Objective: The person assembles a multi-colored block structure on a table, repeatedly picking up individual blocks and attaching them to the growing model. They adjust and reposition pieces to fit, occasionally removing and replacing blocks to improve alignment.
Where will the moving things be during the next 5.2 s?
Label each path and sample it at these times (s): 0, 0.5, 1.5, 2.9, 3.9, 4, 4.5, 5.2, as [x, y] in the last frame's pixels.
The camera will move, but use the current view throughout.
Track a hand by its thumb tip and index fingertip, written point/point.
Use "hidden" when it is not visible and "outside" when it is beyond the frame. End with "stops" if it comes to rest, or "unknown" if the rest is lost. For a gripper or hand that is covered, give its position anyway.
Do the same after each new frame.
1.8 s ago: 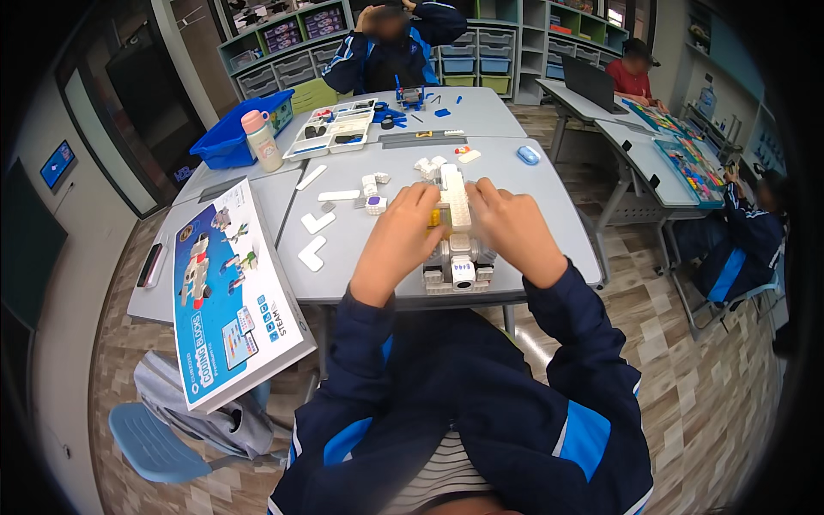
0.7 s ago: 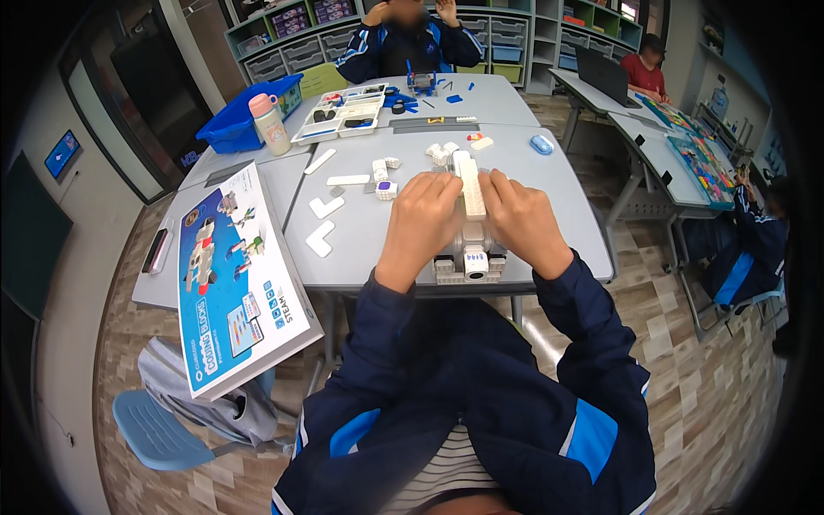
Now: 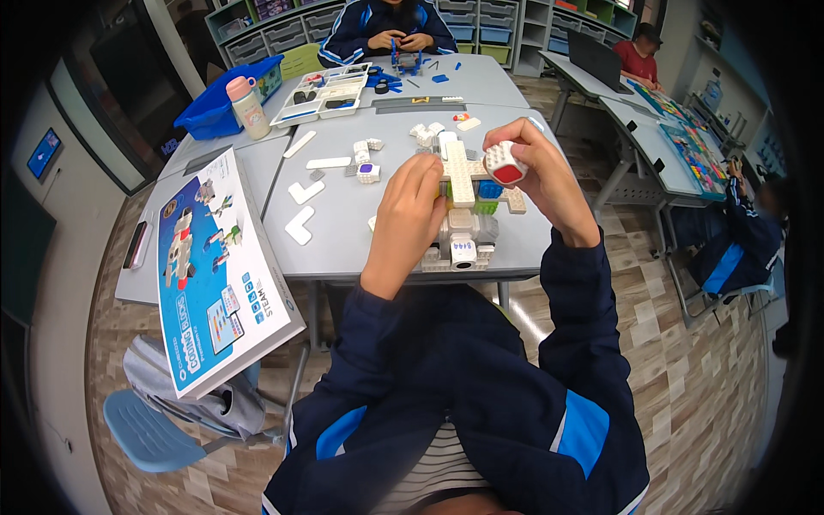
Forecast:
white cube module with red face: [503, 164] [484, 153] [432, 160] [418, 169] [428, 161] stops
left hand: [440, 198]/[441, 167] [441, 198]/[436, 160] [429, 181]/[422, 162] [433, 182]/[419, 161] [440, 183]/[430, 160] [440, 183]/[430, 161] [438, 183]/[429, 161] [390, 228]/[372, 201]
right hand: [512, 143]/[488, 141] [488, 171]/[479, 127] [449, 171]/[420, 140] [432, 173]/[420, 149] [435, 166]/[420, 140] [435, 168]/[419, 141] [436, 172]/[421, 146] [512, 175]/[498, 133]

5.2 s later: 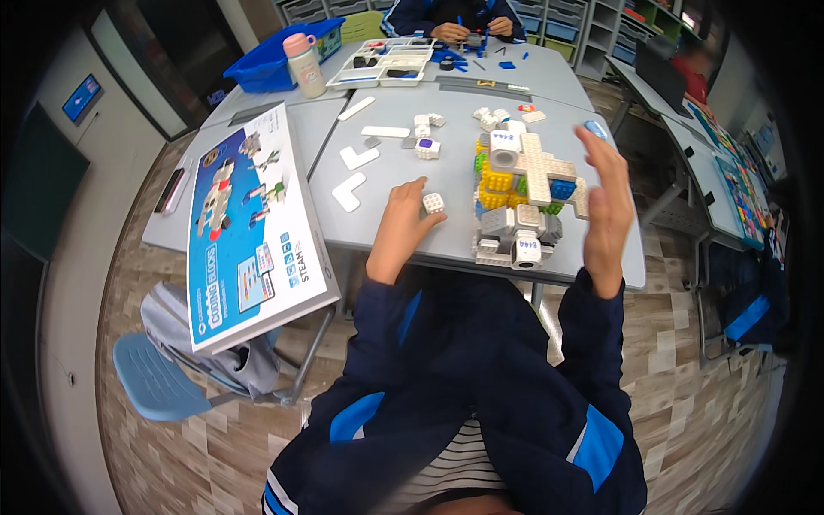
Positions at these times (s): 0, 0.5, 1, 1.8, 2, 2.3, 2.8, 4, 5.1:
white cube module with green faces: [433, 203] [499, 261] [524, 275] [542, 254] [540, 245] [564, 200] [537, 148] [566, 125] [533, 152]
left hand: [443, 208]/[428, 178] [511, 272]/[496, 247] [521, 296]/[512, 236] [513, 273]/[508, 228] [515, 270]/[510, 225] [499, 225]/[489, 184] [499, 153]/[500, 126] stops
right hand: [587, 181]/[577, 135] [523, 296]/[537, 243] [510, 306]/[550, 260] [532, 283]/[551, 227] [550, 256]/[538, 212] [572, 202]/[562, 166] [543, 156]/[532, 130] [573, 134]/[552, 103] [536, 158]/[527, 139]

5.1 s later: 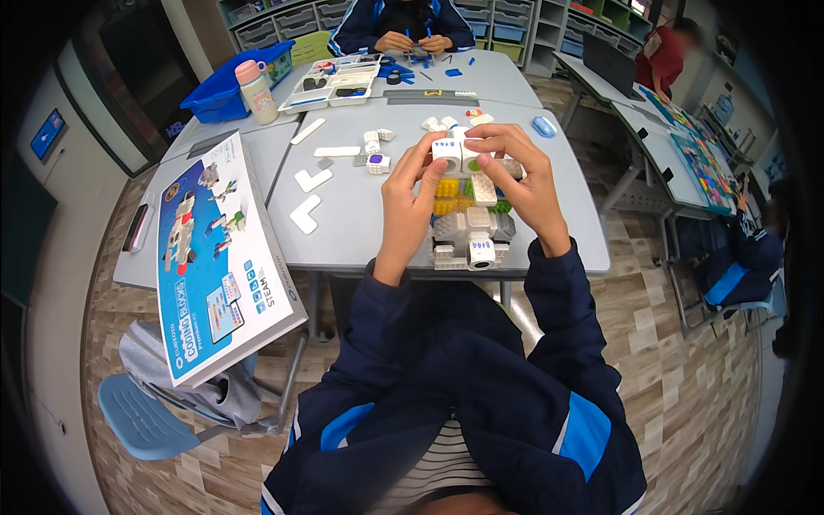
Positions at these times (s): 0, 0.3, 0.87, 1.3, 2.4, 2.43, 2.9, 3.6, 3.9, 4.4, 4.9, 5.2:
white cube module with purple face: [377, 164] [377, 164] [381, 161] [401, 161] [496, 224] [496, 224] [533, 199] [503, 157] stops
left hand: [444, 160]/[444, 136] [445, 159]/[444, 136] [387, 173]/[375, 151] [406, 183]/[393, 158] [486, 242]/[478, 195] [483, 240]/[477, 194] [487, 230]/[480, 189] [476, 166]/[473, 141] stops
right hand: [480, 160]/[469, 143] [483, 156]/[471, 145] [558, 168]/[541, 144] [564, 185]/[549, 167] [524, 241]/[509, 201] [520, 245]/[510, 202] [526, 229]/[537, 177] [503, 180]/[501, 145] [498, 179]/[499, 144] [500, 176]/[500, 144] [499, 175]/[499, 146] [511, 150]/[501, 147]

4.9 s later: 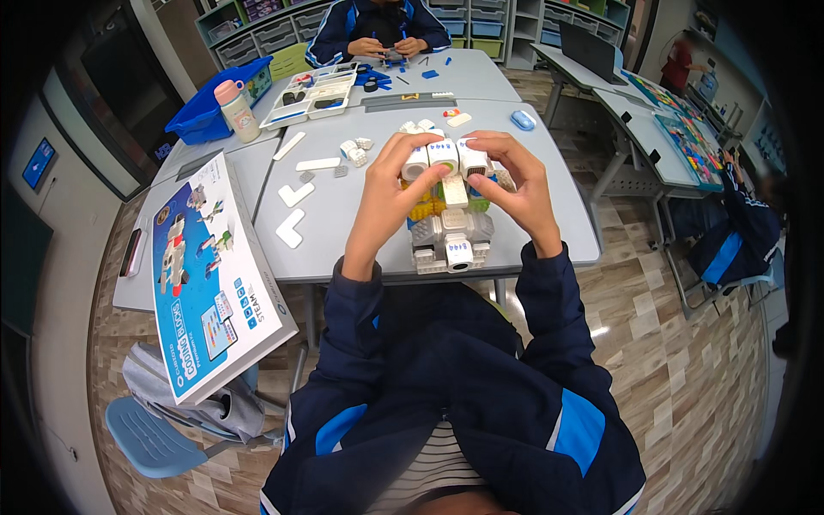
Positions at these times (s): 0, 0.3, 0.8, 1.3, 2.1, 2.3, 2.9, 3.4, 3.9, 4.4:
small white studded block: [348, 147] [348, 147] [348, 147] [348, 147] hidden hidden [496, 238] [526, 160] [504, 146] [495, 150]
left hand: [448, 170]/[441, 142] [446, 171]/[440, 146] [438, 178]/[417, 139] [430, 200]/[429, 187] [371, 149]/[360, 138] [375, 147]/[364, 134] [490, 254]/[481, 215] [476, 180]/[464, 138] stops
right hand: [472, 175]/[470, 146] [481, 148]/[472, 146] [496, 173]/[483, 143] [512, 191]/[511, 167] [536, 198]/[526, 190] [536, 198]/[526, 191] [496, 257]/[494, 199] [537, 166]/[517, 147] [499, 152]/[490, 136] [493, 161]/[483, 135]

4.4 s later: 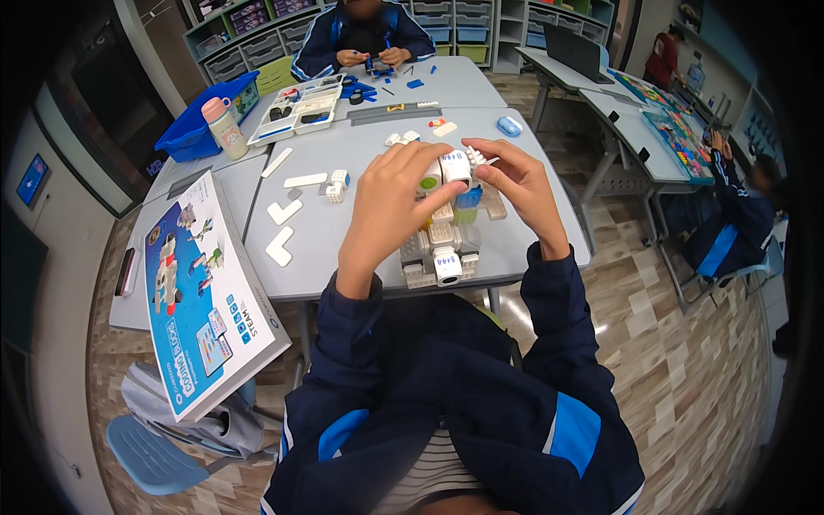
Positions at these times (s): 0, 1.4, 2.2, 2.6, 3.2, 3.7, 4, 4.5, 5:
small white studded block: [478, 160] [477, 166] [476, 165] [476, 165] [474, 166] [477, 166] [476, 165] [476, 163] [502, 159]
left hand: [460, 188]/[448, 150] [460, 188]/[450, 157] [454, 191]/[448, 159] [458, 188]/[449, 159] [458, 189]/[450, 160] [456, 188]/[449, 153] [423, 178]/[411, 145] [411, 185]/[397, 154] [411, 191]/[391, 153]
right hand: [476, 171]/[465, 145] [474, 180]/[470, 149] [475, 180]/[468, 152] [473, 177]/[467, 147] [475, 184]/[467, 150] [483, 183]/[471, 148] [511, 174]/[496, 151] [484, 174]/[479, 143] [505, 171]/[503, 142]

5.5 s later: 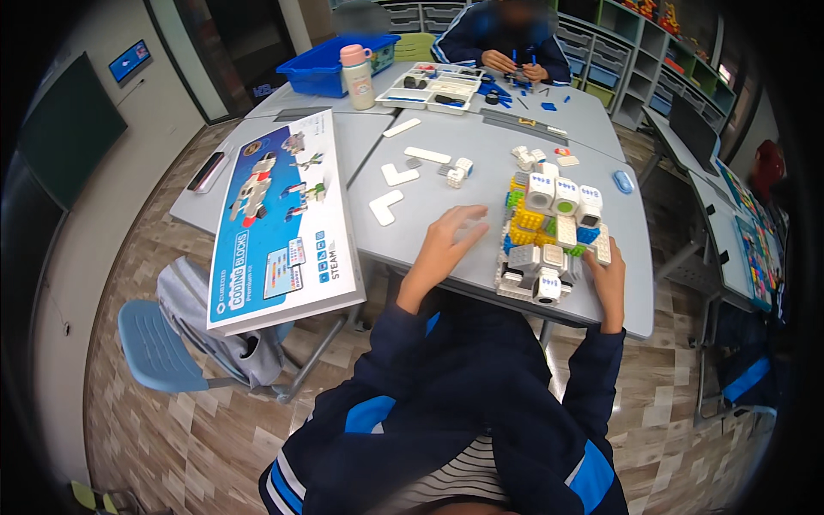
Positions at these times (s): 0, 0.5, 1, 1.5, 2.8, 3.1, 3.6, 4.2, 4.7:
white L-shaped plate: [382, 206] [403, 201] [431, 219] [434, 213] [422, 212] stops
small gray plate: [412, 162] [412, 162] [412, 162] [412, 162] [598, 229] [580, 211] [578, 209] [578, 209] [597, 207]
left hand: [480, 229]/[478, 209] [408, 215]/[396, 196] [436, 225]/[430, 209] [434, 217]/[430, 202] [584, 243]/[597, 204] [584, 230]/[590, 186] stops
right hand: [588, 252]/[597, 240] [586, 255]/[598, 242] [585, 258]/[596, 244] [585, 259]/[594, 245] [621, 235]/[609, 222] [602, 205]/[591, 201] [601, 205]/[594, 203] [604, 207]/[596, 206] [615, 209]/[606, 202]

